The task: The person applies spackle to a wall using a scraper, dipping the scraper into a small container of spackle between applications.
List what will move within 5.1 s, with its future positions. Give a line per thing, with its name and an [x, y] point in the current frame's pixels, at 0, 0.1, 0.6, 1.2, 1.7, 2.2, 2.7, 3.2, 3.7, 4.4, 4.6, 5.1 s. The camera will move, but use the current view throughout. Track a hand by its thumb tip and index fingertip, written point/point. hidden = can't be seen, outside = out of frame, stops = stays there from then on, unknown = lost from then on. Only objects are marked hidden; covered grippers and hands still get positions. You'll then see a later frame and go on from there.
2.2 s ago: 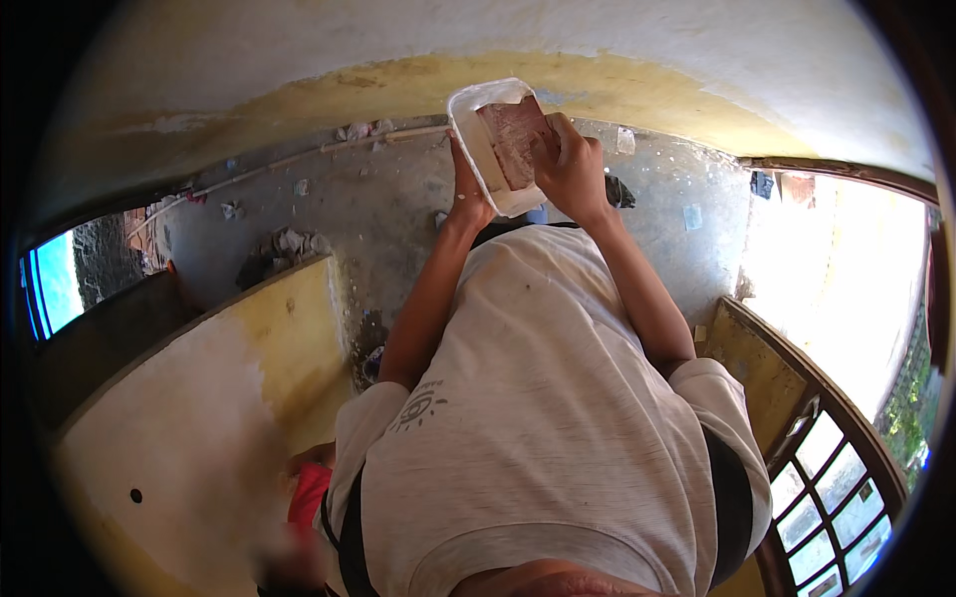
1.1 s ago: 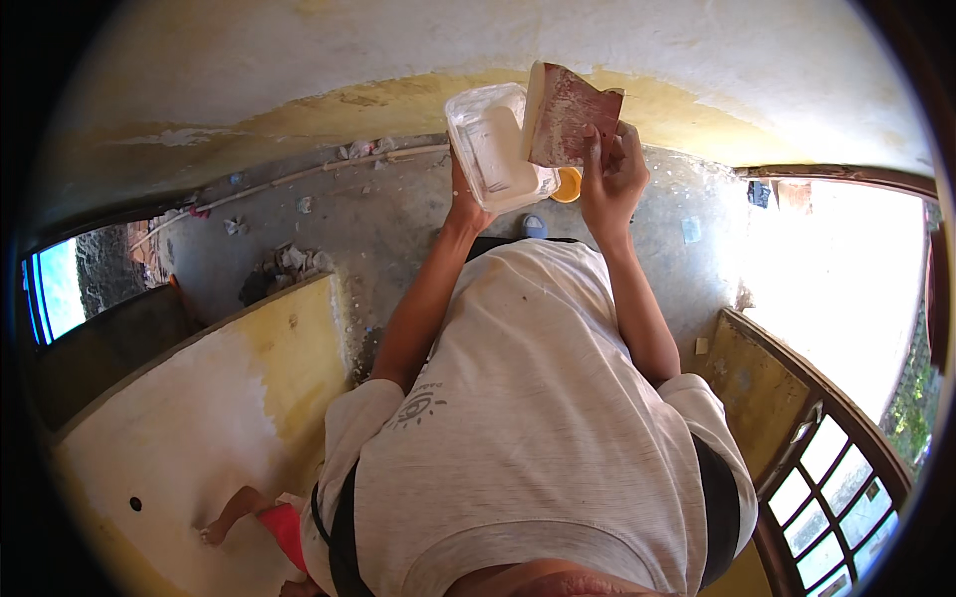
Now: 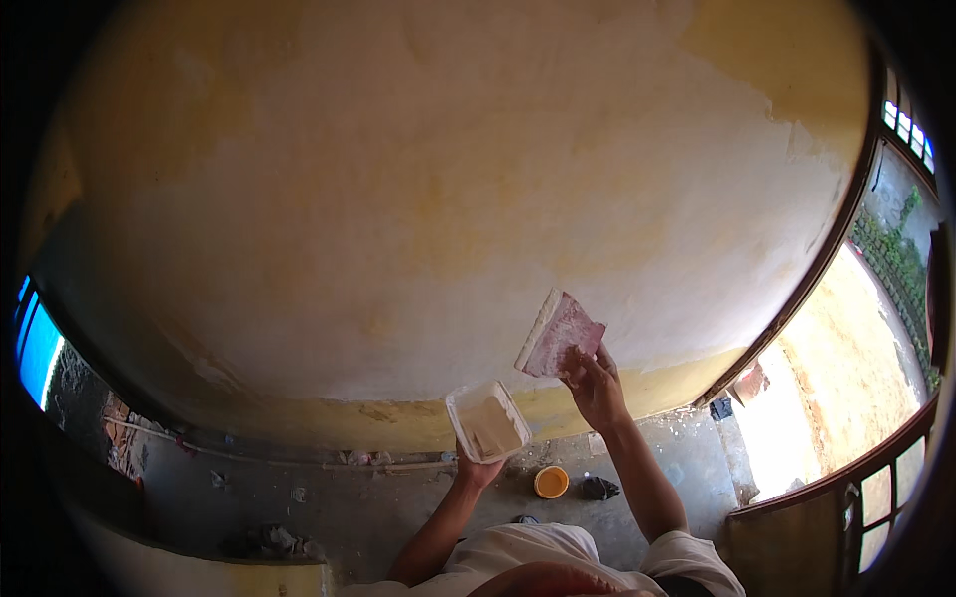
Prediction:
white plastic spackle container: [488, 422] [477, 415] [451, 430] [437, 433] [445, 433] [448, 433] [445, 435] [446, 430] [446, 431] [450, 435] [452, 436] [442, 435]
red plastic scraper: [559, 337] [565, 264] [562, 146] outside outside [519, 14] [419, 106] outside [496, 140] [499, 30] [465, 121] [457, 118]
left hand: [462, 422]/[485, 409] [449, 419]/[472, 406] [427, 430]/[449, 418] [410, 432]/[435, 420] [418, 430]/[442, 417] stops
right hand: [582, 352]/[579, 330] [586, 279]/[583, 262] outside [575, 6]/outside [525, 3]/outside [549, 33]/[517, 12] [449, 111]/[432, 97] outside [532, 160]/[498, 141] [506, 59]/[494, 31] [481, 150]/[459, 128] outside

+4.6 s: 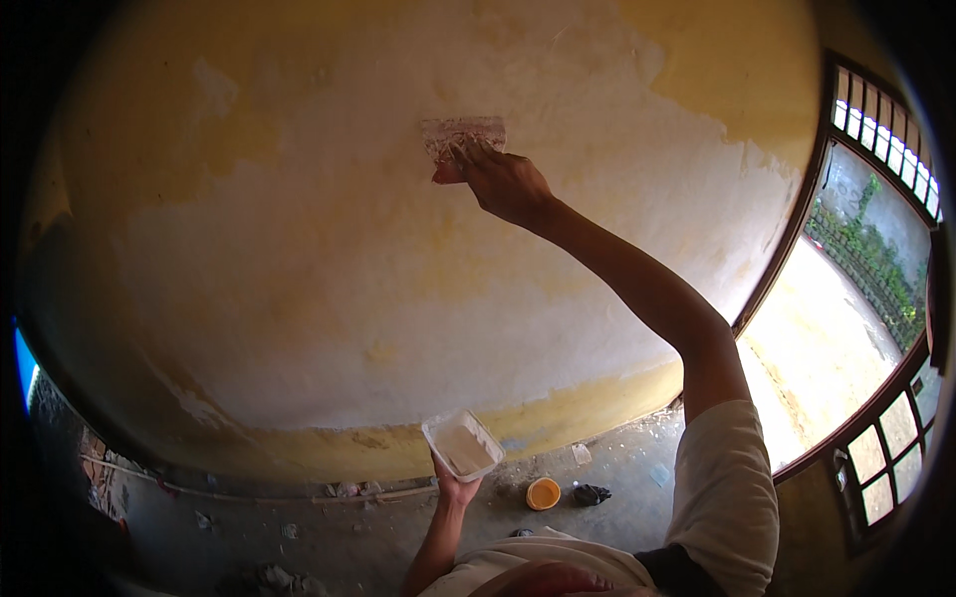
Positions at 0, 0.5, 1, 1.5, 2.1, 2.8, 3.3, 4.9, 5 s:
red plastic scraper: [462, 143] [455, 141] [448, 138] [613, 27] [565, 27] [584, 40] [579, 43] [586, 56] [585, 56]
right hand: [477, 171]/[456, 150] outside [473, 151]/[449, 140] [601, 39]/[609, 39] [571, 40]/[572, 35] [594, 61]/[585, 39] [590, 64]/[576, 41] [593, 80]/[580, 51] [593, 80]/[581, 51]

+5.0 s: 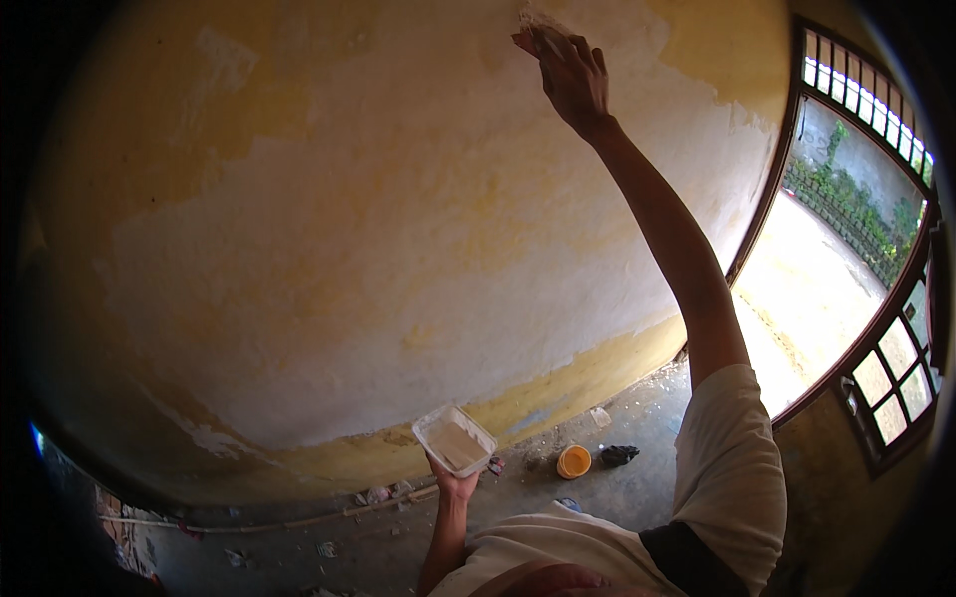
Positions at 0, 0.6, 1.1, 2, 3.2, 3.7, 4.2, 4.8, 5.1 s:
white plastic spackle container: [454, 440] [453, 441] [451, 442] [452, 443] [439, 492] [483, 560] [508, 545] [506, 540] [518, 535]
red plastic scraper: [538, 31] [545, 22] [538, 22] [524, 28] [526, 407] [492, 448] [512, 399] [492, 414] [526, 397]
right hand: [548, 56]/[533, 27] [553, 40]/[534, 15] [553, 40]/[531, 17] [534, 46]/[516, 23] [538, 402]/[536, 403] [495, 453]/[493, 449] [518, 397]/[524, 394] [499, 416]/[504, 413] [530, 397]/[536, 396]

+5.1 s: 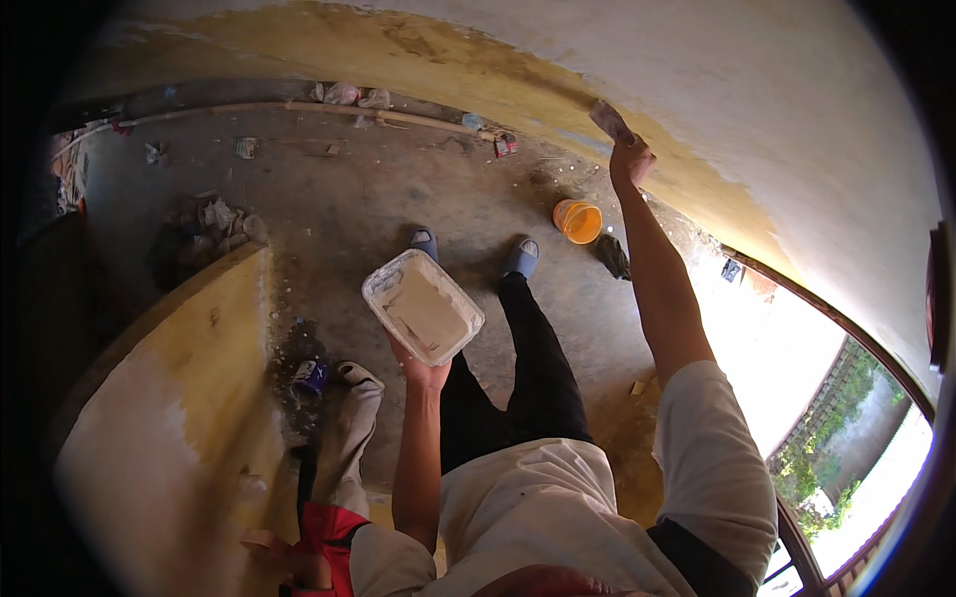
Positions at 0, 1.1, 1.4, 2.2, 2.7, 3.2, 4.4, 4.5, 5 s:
white plastic spackle container: [423, 306] [412, 307] [439, 292] [570, 327] [571, 326] [614, 328] [741, 202] [780, 201] [868, 260]
red plastic scraper: [612, 124] [517, 202] [584, 259] [612, 388] [587, 365] [713, 381] [875, 430] hidden hidden
left hand: [384, 318]/[407, 291] [376, 310]/[401, 283] [389, 281]/[426, 251] [516, 284]/[592, 267] [527, 285]/[601, 274] [598, 316]/[643, 290] [720, 182]/[755, 177] [755, 165]/[788, 161] [881, 214]/[878, 199]
right hand: [618, 130]/[623, 135] [526, 221]/[524, 210] [602, 288]/[600, 272] [642, 388]/[650, 374] [626, 365]/[619, 346] [731, 396]/[720, 376] [857, 462]/[872, 421] [886, 489]/[903, 452] unknown

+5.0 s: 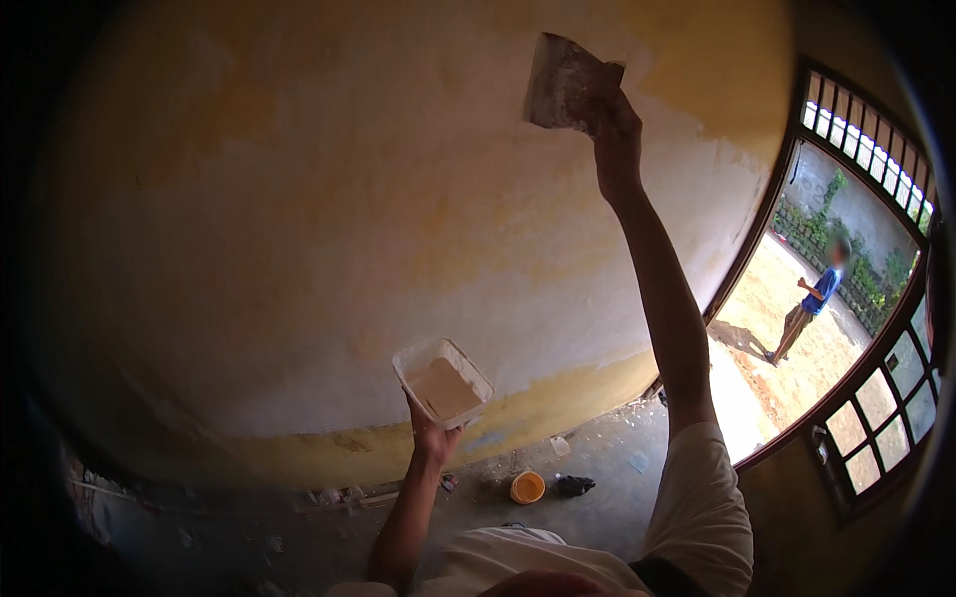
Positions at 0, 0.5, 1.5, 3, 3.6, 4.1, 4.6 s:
white plastic spackle container: [444, 384] [418, 394] [429, 404] [415, 398] [411, 410] stops
red plastic scraper: [569, 85] [484, 50] [501, 79] [558, 72] [512, 33] [477, 183] [483, 45]
left hand: [411, 388]/[436, 371] [391, 400]/[412, 382] [399, 406]/[421, 393] [385, 398]/[411, 385] [384, 413]/[403, 395] [389, 408]/[408, 389] [385, 417]/[398, 396]
right hand: [591, 97]/[581, 88] [496, 70]/[487, 53] [517, 103]/[503, 82] [584, 92]/[567, 71] [529, 52]/[517, 36] [502, 189]/[494, 185] [513, 60]/[502, 45]

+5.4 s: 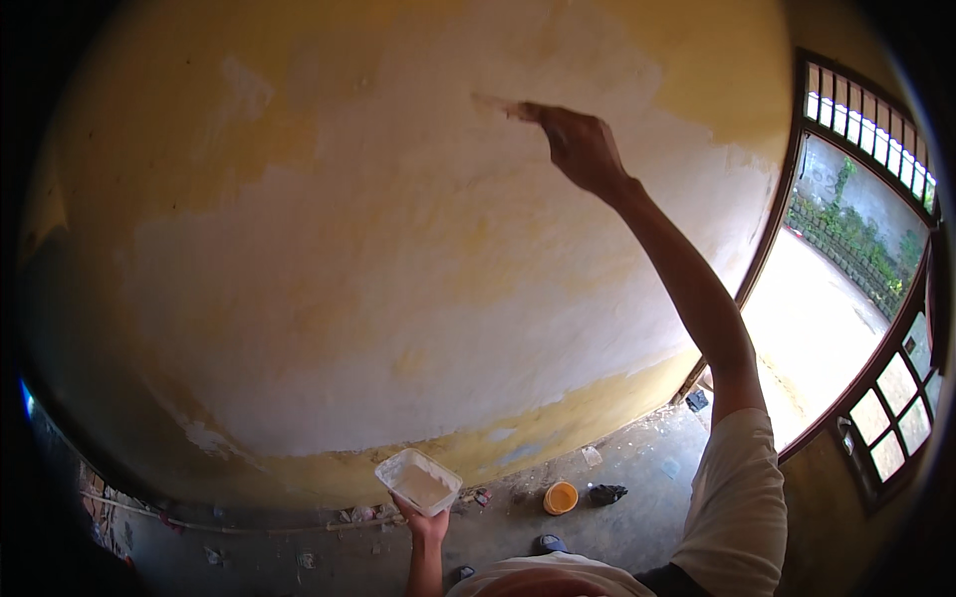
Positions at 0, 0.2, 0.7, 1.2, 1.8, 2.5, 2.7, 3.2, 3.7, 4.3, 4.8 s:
red plastic scraper: [505, 106] outside [481, 126] outside [489, 229] [463, 11] [466, 95] [540, 32] [495, 197] [437, 29] [453, 218]
right hand: [544, 119]/[524, 104] outside [520, 146]/[492, 124] outside [522, 242]/[497, 221] [486, 31]/[455, 15] [497, 121]/[473, 100] [540, 46]/[509, 24] [531, 218]/[500, 197] [476, 39]/[444, 23] [490, 220]/[467, 206]

